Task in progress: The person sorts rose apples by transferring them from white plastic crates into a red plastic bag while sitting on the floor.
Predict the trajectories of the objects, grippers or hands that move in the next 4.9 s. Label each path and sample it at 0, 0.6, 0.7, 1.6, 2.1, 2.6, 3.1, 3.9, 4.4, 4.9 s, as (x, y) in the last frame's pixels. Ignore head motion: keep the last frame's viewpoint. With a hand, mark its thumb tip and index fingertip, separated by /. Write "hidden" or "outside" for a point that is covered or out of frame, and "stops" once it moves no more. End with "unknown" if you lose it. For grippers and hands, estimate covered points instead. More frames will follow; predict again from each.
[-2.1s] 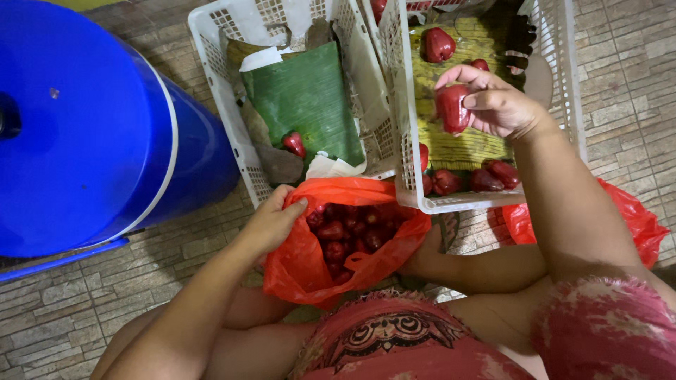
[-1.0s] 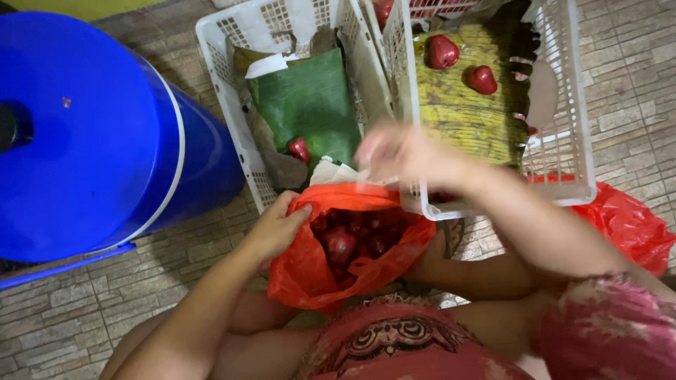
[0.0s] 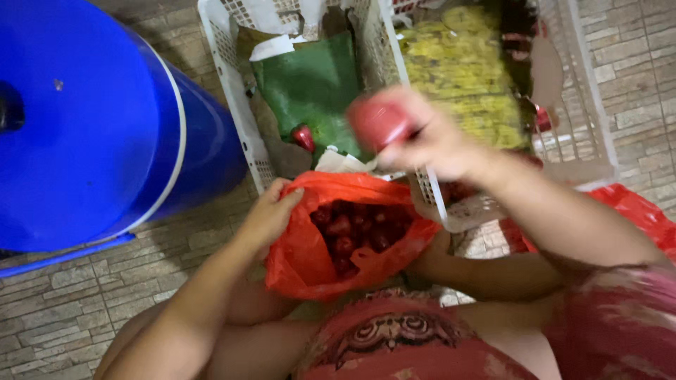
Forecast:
red plastic bag of rose apples: (349, 234) (346, 235) (347, 238) (350, 237) (351, 234) (352, 235) (351, 248) (346, 250) (356, 239) (356, 239)
white crate lined with yellow leaf: (491, 100) (491, 100) (491, 100) (491, 100) (491, 100) (491, 100) (491, 100) (491, 100) (486, 93) (505, 55)
handful of red rose apples: (444, 174) (444, 174) (444, 174) (444, 174) (436, 171) (454, 135) hidden hidden hidden hidden
small red rose apple: (303, 137) (303, 137) (303, 137) (303, 137) (303, 137) (303, 137) (303, 137) (303, 137) (303, 124) (303, 111)
left hand: (301, 191)/(302, 194) (300, 196)/(303, 195) (300, 195)/(303, 195) (305, 200)/(307, 199) (305, 197)/(308, 196) (303, 196)/(305, 198) (326, 238)/(328, 233) (323, 201)/(306, 209) (303, 143)/(314, 138) (296, 111)/(296, 107)
right hand: (378, 158)/(367, 110) (518, 179)/(497, 151) (506, 179)/(494, 153) (452, 202)/(437, 149) (439, 206)/(421, 160) (472, 165)/(444, 110) (443, 190)/(458, 146) (464, 248)/(430, 169) (520, 213)/(493, 208) (573, 154)/(555, 143)

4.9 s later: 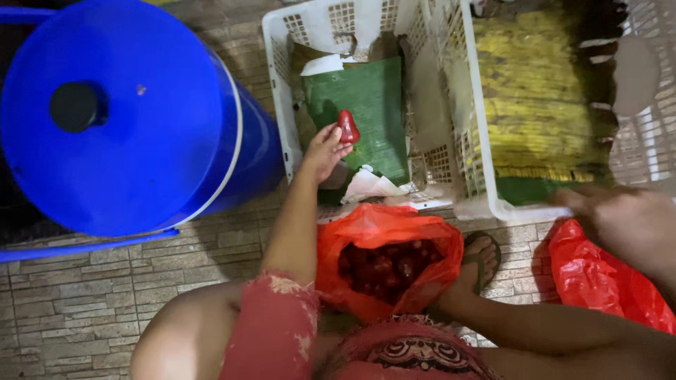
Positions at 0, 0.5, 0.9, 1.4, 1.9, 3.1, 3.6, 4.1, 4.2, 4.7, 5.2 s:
red plastic bag of rose apples: (387, 262) (387, 262) (374, 262) (374, 255) (373, 285) (412, 101) (414, 109) (398, 93) (398, 90) (393, 92) (394, 96)
white crate lined with yellow leaf: (565, 100) (396, 82) (373, 100) (368, 97) stops
small red rose apple: (346, 128) (354, 66) (339, 168) (339, 168) (339, 168) hidden hidden hidden hidden hidden hidden
handful of red rose apples: hidden hidden hidden hidden hidden hidden (537, 74) (537, 74) (525, 69) (525, 60) (509, 74)
left hand: (340, 127)/(341, 123) (358, 87)/(341, 57) (371, 252)/(334, 219) (351, 275)/(346, 241) (328, 304)/(331, 269) (383, 170)/(378, 141) (380, 195)/(362, 198) (348, 157)/(385, 124) (343, 153)/(383, 122) (337, 157)/(360, 108) (336, 157)/(355, 107)
right hand: (629, 210)/(609, 196) (400, 186)/(398, 188) (376, 202)/(374, 178) (430, 244)/(439, 234) (439, 273)/(435, 271) outside (537, 106)/(550, 55) (487, 125)/(471, 86) (488, 131)/(471, 92) (492, 108)/(489, 80) (479, 126)/(466, 93)

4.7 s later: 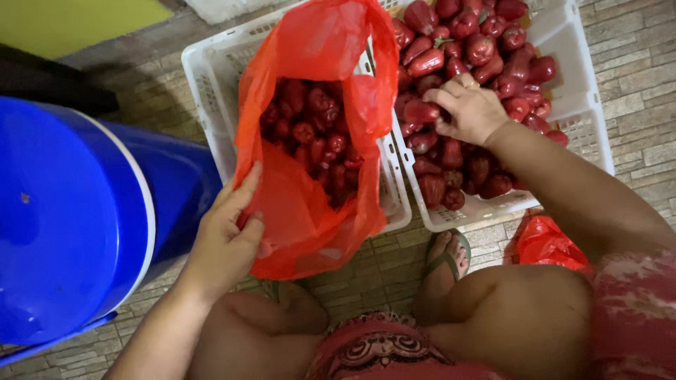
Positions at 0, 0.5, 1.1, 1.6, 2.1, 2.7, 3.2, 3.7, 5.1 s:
red plastic bag of rose apples: (315, 139) (315, 144) (303, 169) (306, 151) (305, 158) stops
handful of red rose apples: (426, 111) (417, 122) (300, 178) hidden hidden hidden hidden hidden hidden
handful of red rose apples: hidden hidden (499, 109) (495, 101) (473, 115) hidden hidden hidden hidden
handful of red rose apples: hidden hidden hidden hidden hidden hidden hidden (455, 138) (490, 78)
left hand: (254, 231)/(270, 177) (253, 232)/(263, 177) (269, 229)/(249, 162) (252, 233)/(250, 173) (258, 230)/(245, 167) (253, 235)/(234, 166) (256, 232)/(236, 161) (257, 230)/(238, 163) (259, 233)/(242, 165)
right hand: (436, 123)/(426, 96) (426, 142)/(408, 109) (306, 173)/(307, 145) (476, 126)/(483, 85) (496, 131)/(452, 102) (454, 167)/(449, 106) (448, 185)/(423, 125) (442, 183)/(420, 123) (473, 92)/(487, 87)

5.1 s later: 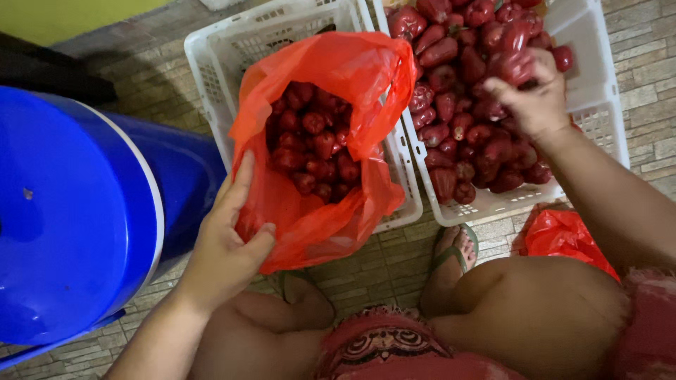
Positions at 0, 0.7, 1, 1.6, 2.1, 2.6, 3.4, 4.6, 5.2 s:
handful of red rose apples: (510, 65) (326, 148) hidden hidden hidden hidden hidden hidden hidden
red rose apple: hidden hidden (463, 152) (346, 169) hidden hidden hidden hidden hidden
red rose apple: hidden hidden (552, 144) (552, 144) (552, 144) (552, 144) hidden (515, 108) hidden
right hand: (490, 80)/(505, 75) (439, 147)/(422, 148) (457, 170)/(446, 136) (405, 173)/(369, 145) (428, 177)/(436, 151) (442, 175)/(429, 153) (498, 122)/(533, 80) (525, 129)/(491, 114) (466, 135)/(482, 110)

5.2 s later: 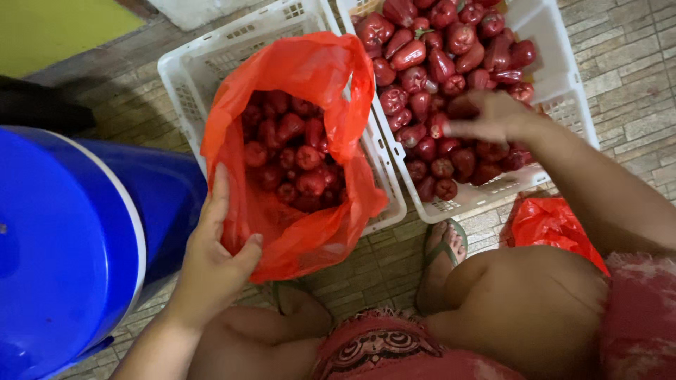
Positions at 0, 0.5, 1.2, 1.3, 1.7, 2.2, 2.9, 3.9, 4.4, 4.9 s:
red plastic bag of rose apples: (293, 156) (292, 158) (293, 159) (293, 160) (295, 158) (291, 165) (297, 161) (295, 161) (278, 160) (284, 157)
handful of red rose apples: hidden (482, 146) (474, 150) (474, 150) (459, 158) hidden hidden hidden hidden hidden
handful of red rose apples: hidden hidden hidden hidden hidden hidden (503, 136) (312, 169) hidden hidden
right hand: (440, 130)/(455, 105) (453, 181)/(456, 137) (458, 177)/(440, 153) (458, 178)/(440, 153) (438, 133)/(420, 118) (460, 112)/(468, 85) (474, 140)/(489, 108) (302, 148)/(289, 167) (463, 120)/(484, 82) (500, 146)/(473, 134)

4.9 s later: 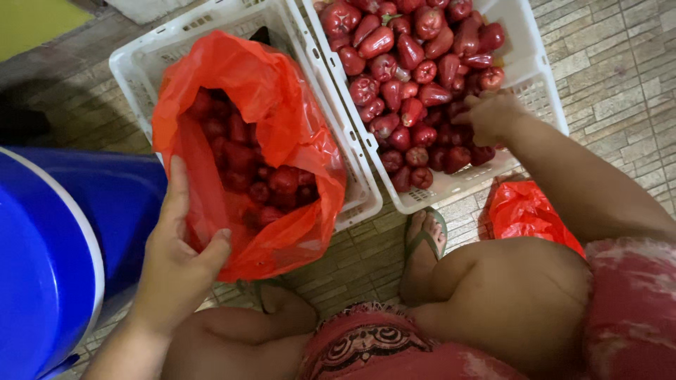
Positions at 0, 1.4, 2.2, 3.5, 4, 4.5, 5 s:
red plastic bag of rose apples: (250, 156) (247, 163) (249, 166) (250, 143) (248, 141) (250, 141) (244, 142)
red rose apple: hidden (409, 52) (409, 52) (409, 52) (418, 51) (280, 167) hidden
left hand: (223, 233)/(177, 160) (223, 240)/(175, 166) (224, 237)/(178, 168) (217, 242)/(170, 170) (221, 238)/(172, 168) (226, 235)/(179, 165) (226, 231)/(163, 163)
right hand: (476, 133)/(450, 122) (399, 97)/(395, 85) (437, 121)/(400, 115) (413, 73)/(414, 11) (416, 75)/(414, 31) (318, 199)/(270, 125) (399, 74)/(412, 58)

